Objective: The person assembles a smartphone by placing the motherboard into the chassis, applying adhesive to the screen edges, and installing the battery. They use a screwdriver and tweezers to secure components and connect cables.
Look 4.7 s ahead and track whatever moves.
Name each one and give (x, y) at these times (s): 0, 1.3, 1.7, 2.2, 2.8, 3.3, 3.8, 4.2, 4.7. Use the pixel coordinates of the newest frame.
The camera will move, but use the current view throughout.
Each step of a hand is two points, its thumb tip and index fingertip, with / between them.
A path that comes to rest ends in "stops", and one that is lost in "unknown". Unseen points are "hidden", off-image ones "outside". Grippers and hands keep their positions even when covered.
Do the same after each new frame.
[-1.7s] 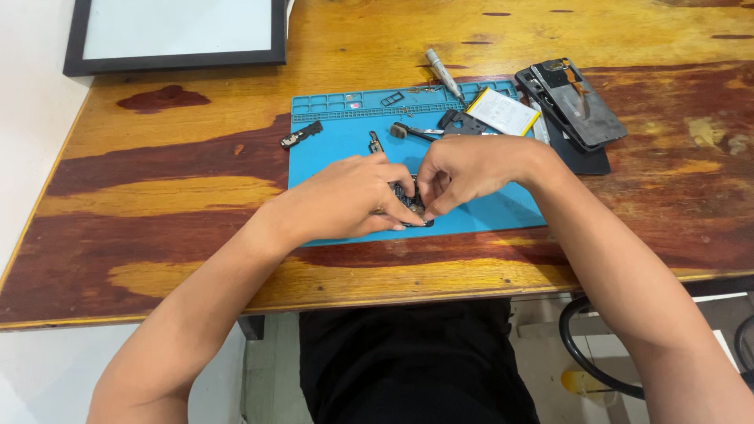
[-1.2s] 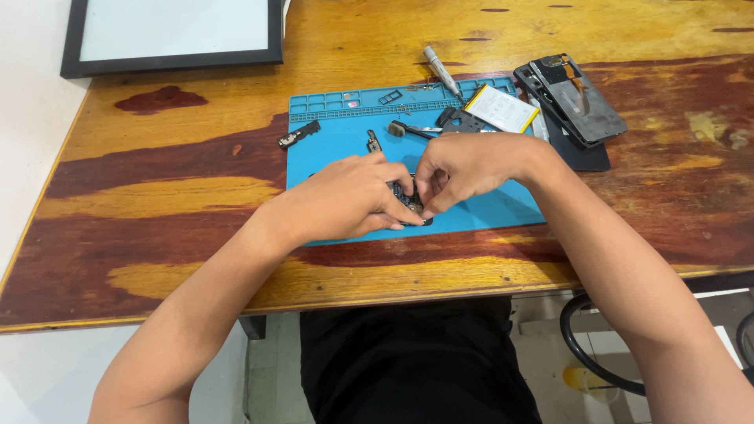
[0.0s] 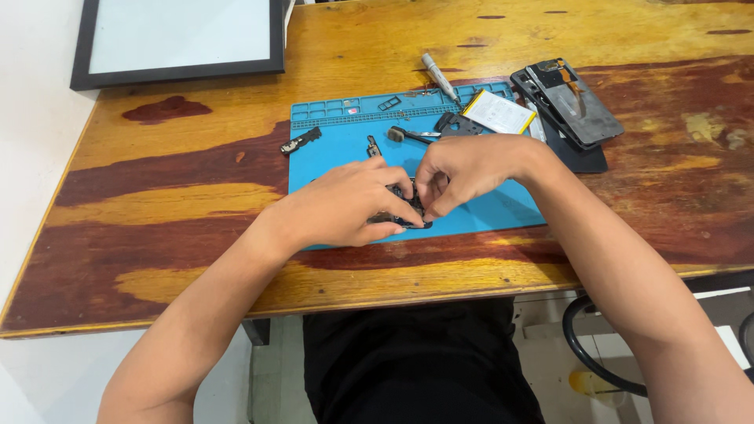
left hand: (398, 237)/(421, 228) (401, 233)/(420, 227) (401, 232)/(420, 226) (401, 235)/(418, 226) (409, 233)/(413, 228) (402, 236)/(413, 230) (401, 235)/(413, 229) (401, 236)/(413, 230) (402, 235)/(398, 225)
right hand: (435, 219)/(431, 216) (433, 224)/(450, 234) stops

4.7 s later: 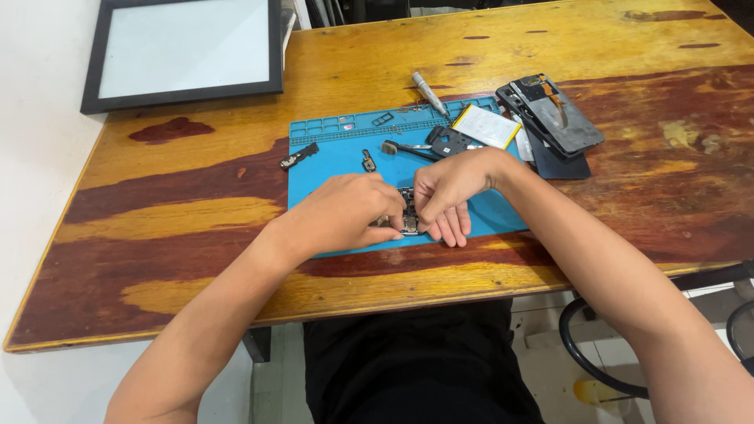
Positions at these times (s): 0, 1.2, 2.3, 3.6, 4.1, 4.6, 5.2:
smartphone chassis with motherboard: (391, 217) (387, 215) (372, 221) (362, 217) stops
left hand: (395, 239)/(391, 229) (395, 235)/(401, 229) (391, 254)/(397, 215) (347, 224)/(355, 211) (340, 211)/(352, 190) (337, 212)/(346, 215) (330, 222)/(347, 210)
right hand: (424, 229)/(440, 238) (424, 226)/(438, 236) (436, 224)/(448, 234) (413, 151)/(415, 146) (386, 226)/(375, 219) (385, 214)/(374, 206) (384, 214)/(375, 206)

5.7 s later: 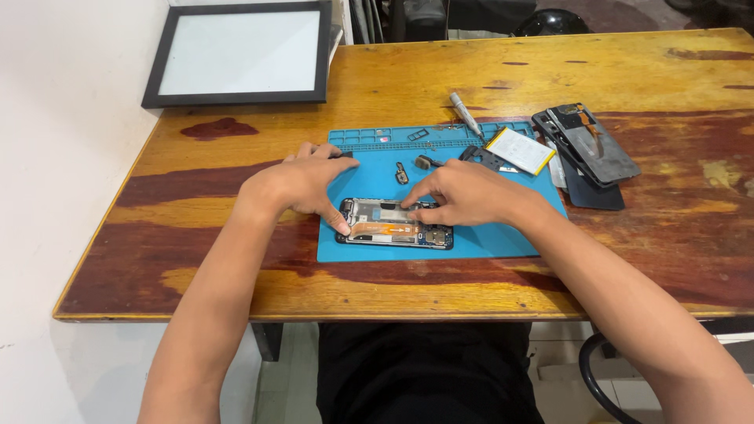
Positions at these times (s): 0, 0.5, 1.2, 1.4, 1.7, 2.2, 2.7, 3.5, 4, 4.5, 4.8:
smartphone chassis with motherboard: (395, 224) (395, 227) (396, 226) (396, 228) (396, 228) (395, 227) (397, 231) (396, 230) (413, 195) (391, 145) (389, 150)
phone screen panel with orange flex cable: (595, 144) (595, 144) (595, 144) (595, 144) (595, 144) (595, 144) (595, 144) (597, 152) (599, 154) (597, 135) (584, 93)
white battery with yellow edges: (521, 151) (521, 151) (521, 151) (521, 151) (521, 151) (509, 161) (508, 156) (544, 165) stops
left hand: (340, 242)/(354, 162) (339, 236)/(353, 165) (353, 213)/(363, 173) (370, 228)/(381, 192) (373, 217)/(381, 194) (371, 219)/(380, 217) (384, 248)/(380, 220) (400, 256)/(406, 200) (414, 221)/(418, 169) (362, 119)/(413, 133) (363, 116)/(418, 132)
right hand: (415, 218)/(406, 208) (416, 221)/(406, 209) (419, 218)/(408, 209) (421, 215)/(412, 204) (420, 215)/(415, 204) (490, 140)/(490, 130) (503, 165)/(517, 140) (582, 130)/(599, 126) (568, 150)/(598, 147) (575, 121)/(591, 113) (574, 72)/(565, 67)

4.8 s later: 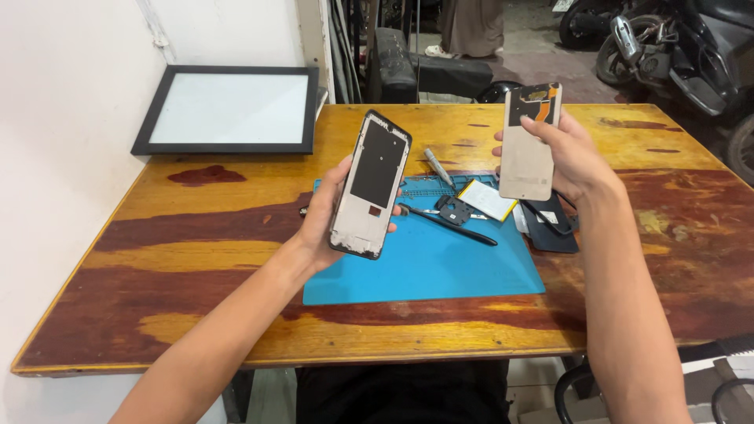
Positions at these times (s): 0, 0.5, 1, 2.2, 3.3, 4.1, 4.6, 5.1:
smartphone chassis with motherboard: (370, 185) (384, 187) (389, 196) (394, 206) (353, 178) (339, 170) (355, 180) (354, 181)
phone screen panel with orange flex cable: (530, 141) (477, 162) (458, 179) (439, 205) (388, 186) (366, 185) (374, 183) (369, 176)
left hand: (346, 155)/(395, 170) (368, 167)/(394, 185) (379, 180)/(395, 185) (385, 187)/(400, 181) (327, 143)/(368, 162) (318, 137)/(361, 163) (342, 149)/(378, 173) (344, 152)/(370, 164)
right hand: (526, 121)/(519, 116) (494, 117)/(460, 137) (458, 145)/(439, 138) (426, 182)/(414, 161) (399, 237)/(365, 225) (393, 246)/(367, 225) (397, 226)/(364, 211) (408, 224)/(372, 188)

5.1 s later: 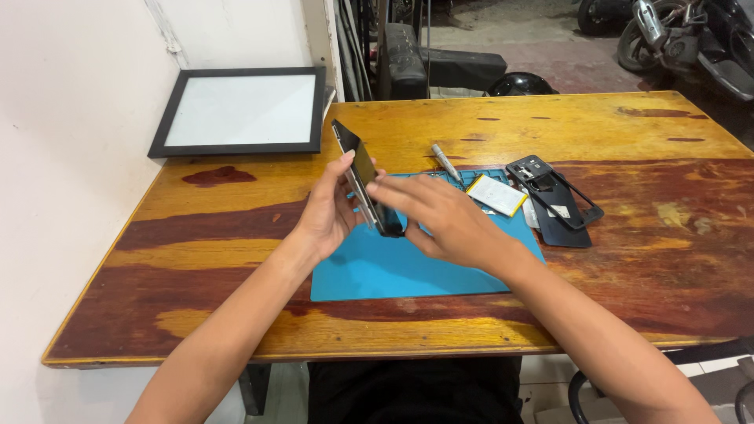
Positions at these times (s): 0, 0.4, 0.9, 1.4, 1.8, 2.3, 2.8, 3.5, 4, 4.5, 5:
smartphone chassis with motherboard: (357, 181) (377, 191) (379, 196) (390, 205) (404, 229) (390, 258) (387, 262) (394, 271) (397, 262) stops
phone screen panel with orange flex cable: (368, 177) (387, 196) (391, 191) (517, 115) (554, 162) (534, 180) (525, 179) (538, 179) stops
silver precision screwdriver: (447, 163) (447, 163) (447, 163) (447, 163) (447, 163) (447, 163) (447, 163) (436, 142) (441, 179) (455, 175) (455, 175)
left hand: (346, 153)/(374, 164) (372, 173)/(381, 164) (376, 182)/(379, 169) (383, 208)/(364, 162) (393, 236)/(386, 176) (360, 284)/(351, 234) (359, 296)/(353, 240) (368, 272)/(365, 236) (405, 277)/(410, 254) (391, 293)/(378, 237) (390, 298)/(369, 248)
right hand: (410, 224)/(373, 188) (384, 229)/(385, 187) (393, 227)/(391, 187) (532, 110)/(499, 115) (576, 128)/(566, 155) (553, 171)/(569, 185) (530, 175)/(561, 185) (449, 159)/(458, 159) (437, 166)/(448, 167) (440, 160)/(454, 174) (436, 162)/(451, 175)

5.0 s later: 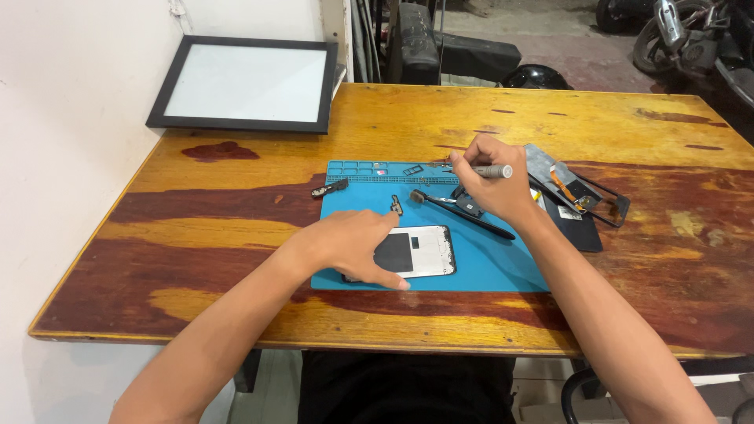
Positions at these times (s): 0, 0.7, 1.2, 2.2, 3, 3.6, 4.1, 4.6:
smartphone chassis with motherboard: (399, 253) (351, 157) (355, 158) (426, 252) (415, 260) stops
silver precision screwdriver: (485, 171) (449, 229) (407, 261) (474, 197) (422, 223) (416, 228) stops
left hand: (397, 292)/(377, 239) (321, 137)/(385, 161) (326, 140)/(388, 166) (430, 283)/(428, 219) (373, 228)/(367, 231) (376, 243)/(374, 232) (377, 244)/(372, 238) (366, 263)/(356, 220)
right hand: (454, 155)/(468, 170) (418, 200)/(417, 190) (386, 240)/(362, 216) (442, 167)/(454, 186) (395, 229)/(389, 232) (389, 233)/(380, 236) stops

